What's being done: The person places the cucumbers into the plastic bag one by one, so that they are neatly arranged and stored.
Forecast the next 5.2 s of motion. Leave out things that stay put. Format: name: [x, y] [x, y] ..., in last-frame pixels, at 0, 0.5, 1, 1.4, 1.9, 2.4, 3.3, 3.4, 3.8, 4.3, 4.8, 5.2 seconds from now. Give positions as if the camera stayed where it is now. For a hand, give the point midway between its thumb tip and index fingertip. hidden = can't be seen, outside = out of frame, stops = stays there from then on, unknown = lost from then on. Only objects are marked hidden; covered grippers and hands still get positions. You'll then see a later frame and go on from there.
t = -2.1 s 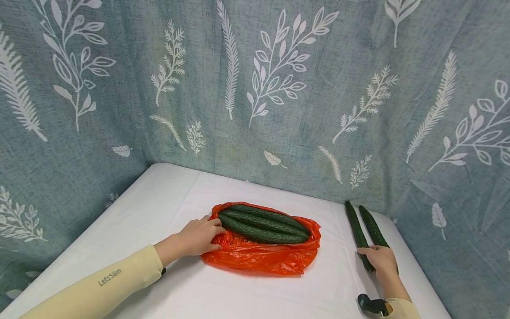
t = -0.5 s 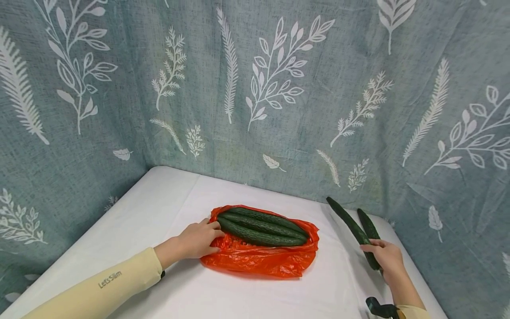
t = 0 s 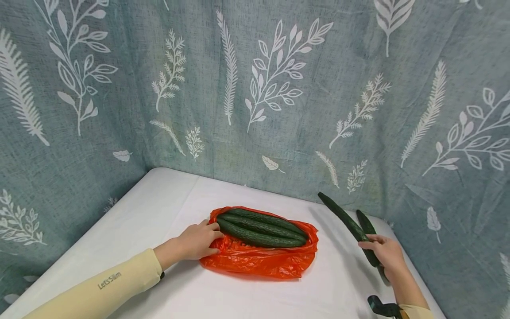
long dark green cucumber: [352, 226] [346, 222] [334, 220] [320, 219] [305, 218] [291, 218] [269, 218] stops
right hand: [364, 234] [360, 230] [350, 229] [339, 228] [326, 226] [313, 224] [292, 220] [291, 220] [290, 220] [291, 221] [294, 219] [303, 218]

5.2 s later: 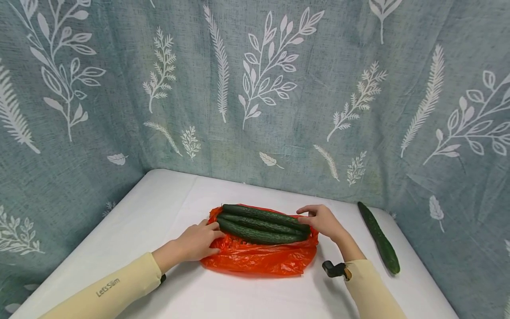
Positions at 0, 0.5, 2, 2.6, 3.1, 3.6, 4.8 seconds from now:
right hand: [302, 214] [323, 213] [382, 226] [389, 234] [386, 240] unknown

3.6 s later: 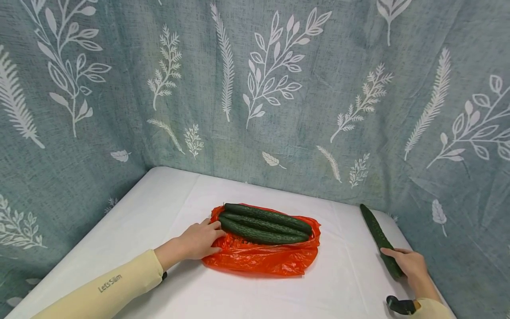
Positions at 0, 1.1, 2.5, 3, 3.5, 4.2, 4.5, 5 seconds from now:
thick dark green cucumber: hidden [382, 240] [372, 230] [363, 224] [348, 217] [328, 214] [319, 215] [303, 217]

